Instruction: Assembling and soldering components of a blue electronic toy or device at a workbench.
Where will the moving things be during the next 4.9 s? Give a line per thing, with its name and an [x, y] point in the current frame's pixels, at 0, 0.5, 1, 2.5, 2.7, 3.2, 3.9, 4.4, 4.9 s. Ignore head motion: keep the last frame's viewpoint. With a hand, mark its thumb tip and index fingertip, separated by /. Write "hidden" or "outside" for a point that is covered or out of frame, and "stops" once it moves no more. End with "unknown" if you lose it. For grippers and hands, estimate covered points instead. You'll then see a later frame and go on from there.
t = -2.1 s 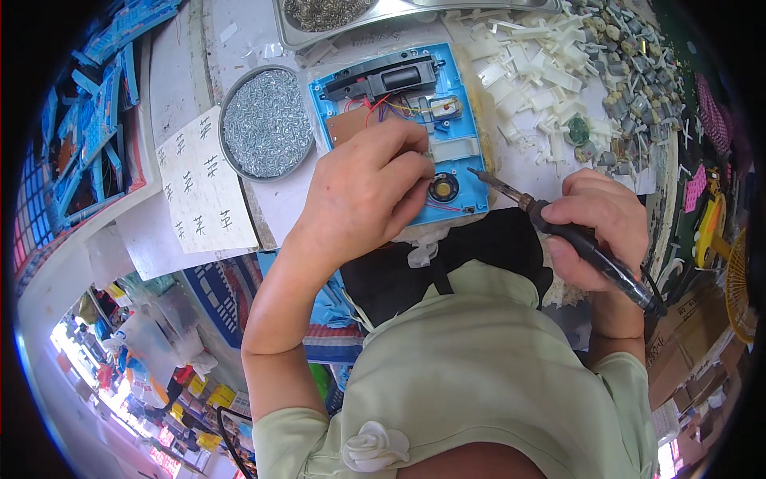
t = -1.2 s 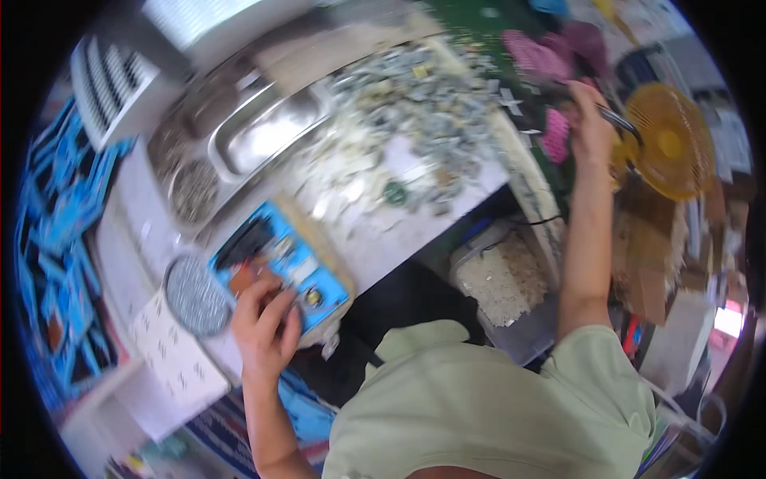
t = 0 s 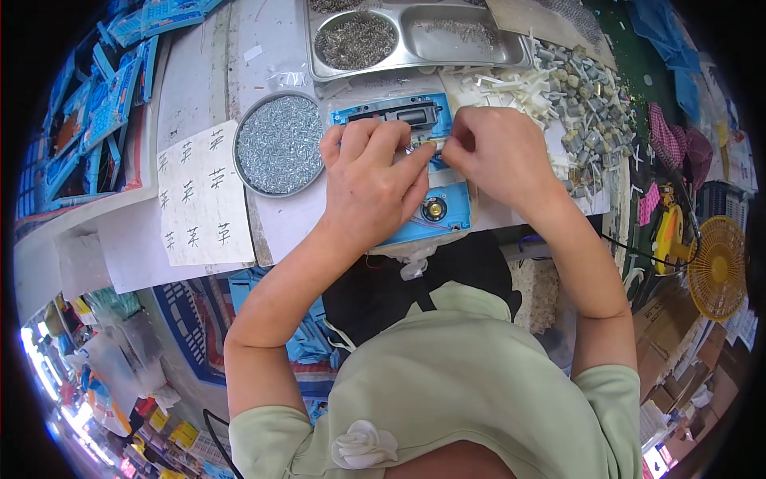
blue plastic back cover: hidden hidden hidden [552, 125] [452, 127] [418, 161] [399, 171] stops
left hand: [417, 171]/[430, 150] [420, 170]/[428, 151] [412, 164]/[409, 143] [402, 109]/[396, 67] [384, 131]/[392, 90] [399, 189]/[345, 125] [382, 202]/[336, 155] [285, 162]/[279, 160] [273, 146]/[269, 146]
right hand: [451, 144]/[465, 141] [453, 138]/[460, 134] [436, 148]/[454, 153] [648, 155]/[631, 138] [531, 53]/[515, 37] [468, 183]/[481, 128] [456, 189]/[430, 145] [417, 137]/[417, 133] [290, 110]/[293, 102]

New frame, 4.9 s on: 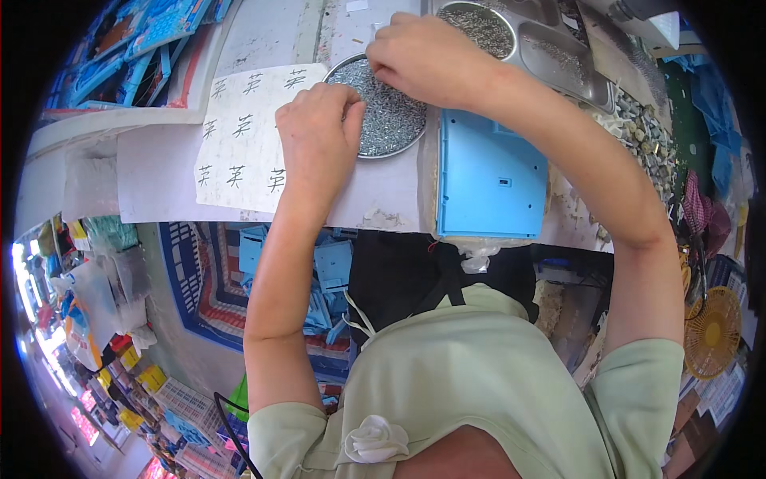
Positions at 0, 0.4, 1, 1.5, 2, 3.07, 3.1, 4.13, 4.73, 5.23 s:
left hand: [360, 103]/[356, 102] [386, 109]/[382, 111] [445, 121]/[433, 117] [391, 105]/[386, 104] [354, 122]/[346, 121] [522, 203]/[526, 194] [522, 206]/[526, 196] [507, 217]/[523, 210] [509, 196]/[514, 196] [414, 110]/[406, 103]
right hand: [389, 73]/[393, 67] [534, 102]/[534, 99] [536, 107]/[535, 105] [539, 96]/[536, 88] [377, 79]/[381, 75] [539, 178]/[536, 164] [540, 178]/[537, 164] [581, 170]/[582, 156] [585, 179]/[585, 165] [623, 154]/[621, 144]

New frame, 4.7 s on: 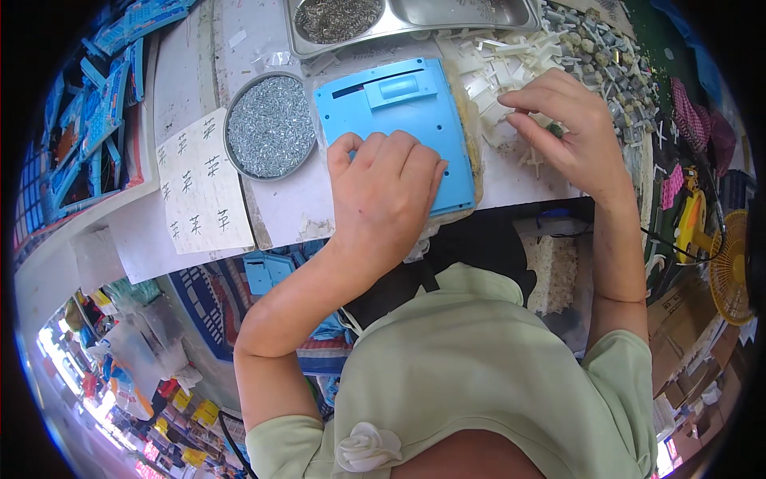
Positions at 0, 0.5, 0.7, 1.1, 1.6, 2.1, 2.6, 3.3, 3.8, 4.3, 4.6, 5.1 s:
gray electric screwdriver: hidden hidden hidden outside [626, 115] [649, 225] [662, 274] [664, 240] [669, 274] [630, 248] [604, 292] [627, 210]
left hand: [431, 168]/[430, 168] [295, 122]/[284, 119] [277, 133]/[271, 132] [261, 127]/[257, 129] [378, 173]/[361, 168] [419, 219]/[408, 223] [441, 260]/[443, 241] [439, 226]/[424, 224] [464, 252]/[468, 247] [410, 177]/[401, 177] [413, 177]/[402, 174] [419, 181]/[403, 181]
right hand: [519, 119]/[512, 102] [554, 72]/[547, 60] unknown

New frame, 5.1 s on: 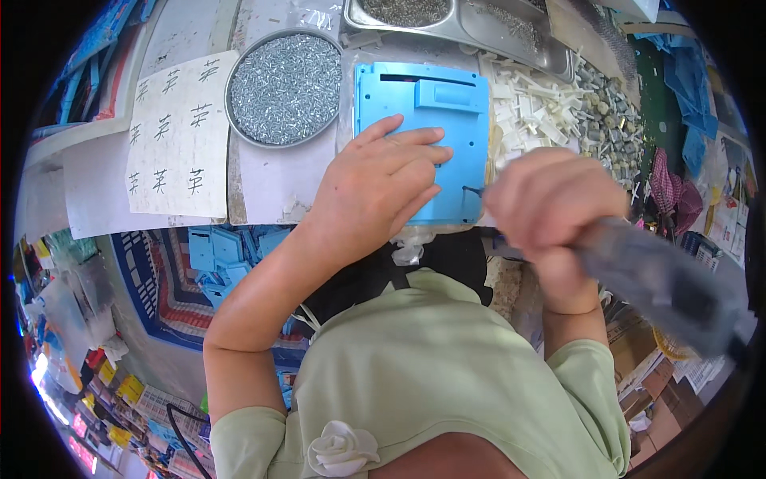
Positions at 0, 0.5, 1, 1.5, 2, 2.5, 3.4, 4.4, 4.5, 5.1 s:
gray electric screwdriver: [628, 263] [671, 188] [627, 77] [640, 228] [606, 134] [543, 1] [584, 60] [541, 155] [522, 163] [546, 257]
left hand: [434, 191]/[423, 187] [437, 190]/[428, 184] [434, 199]/[425, 192] [416, 183]/[423, 171] [376, 136]/[365, 117] [298, 85]/[295, 81] [354, 134]/[348, 125] [325, 188]/[308, 200] [334, 190]/[310, 200] [365, 205]/[355, 204]
right hand: [541, 293]/[557, 237] [643, 170]/[623, 156] [531, 44]/[525, 45] [634, 377]/[615, 244] [653, 179]/[528, 47] outside [530, 28]/outside [313, 220]/[339, 167] [292, 220]/[338, 175] [360, 387]/[331, 244]

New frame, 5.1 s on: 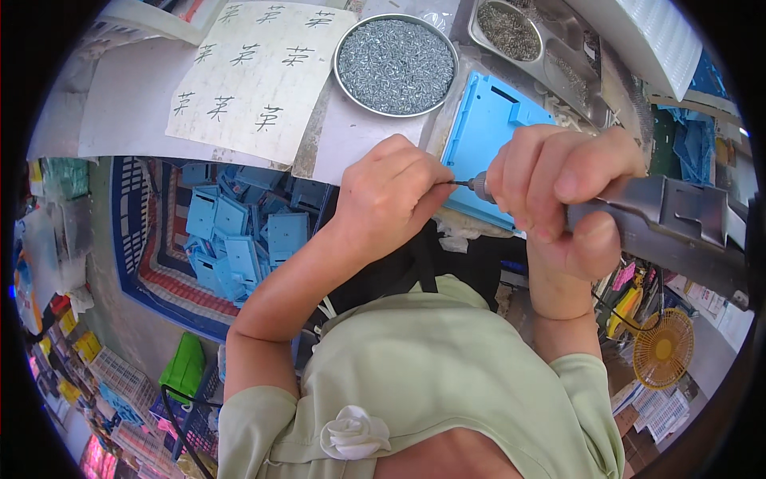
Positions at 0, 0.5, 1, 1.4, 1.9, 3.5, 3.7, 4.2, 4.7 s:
blue toy housing with speaker and motor: [493, 156] [493, 156] [493, 156] [493, 156] [498, 138] hidden hidden hidden hidden
blue plastic back cover: [496, 152] [496, 152] [496, 152] [496, 152] [498, 131] hidden hidden hidden hidden
gray electric screwdriver: [628, 222] [581, 271] [662, 228] [656, 230] [668, 236] [676, 55] hidden hidden hidden
left hand: [443, 186]/[442, 181] [393, 166]/[396, 122] [495, 185]/[516, 169] [490, 185]/[508, 172] [475, 120]/[483, 84] [431, 102]/[460, 89] [443, 106]/[475, 101] [444, 157]/[484, 136] [455, 256]/[477, 243]
right hand: [611, 244]/[565, 168] [454, 258]/[477, 225] [651, 201]/[656, 190] [617, 188]/[616, 190] [709, 270]/[714, 241] [572, 124]/[532, 97] [546, 161]/[561, 124] [532, 188]/[540, 162] [483, 241]/[492, 212]

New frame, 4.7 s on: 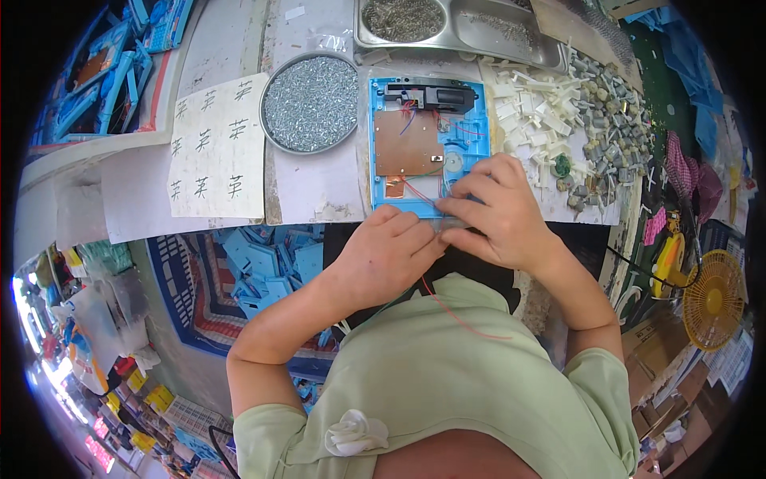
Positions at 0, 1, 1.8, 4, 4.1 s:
left hand: [428, 258]/[444, 241] [383, 242]/[383, 232] [392, 223]/[385, 210] [387, 224]/[394, 209] [386, 224]/[394, 210]
right hand: [449, 238]/[448, 206] [406, 232]/[399, 211] [449, 186]/[463, 186] [457, 211]/[454, 196] [448, 214]/[443, 198]

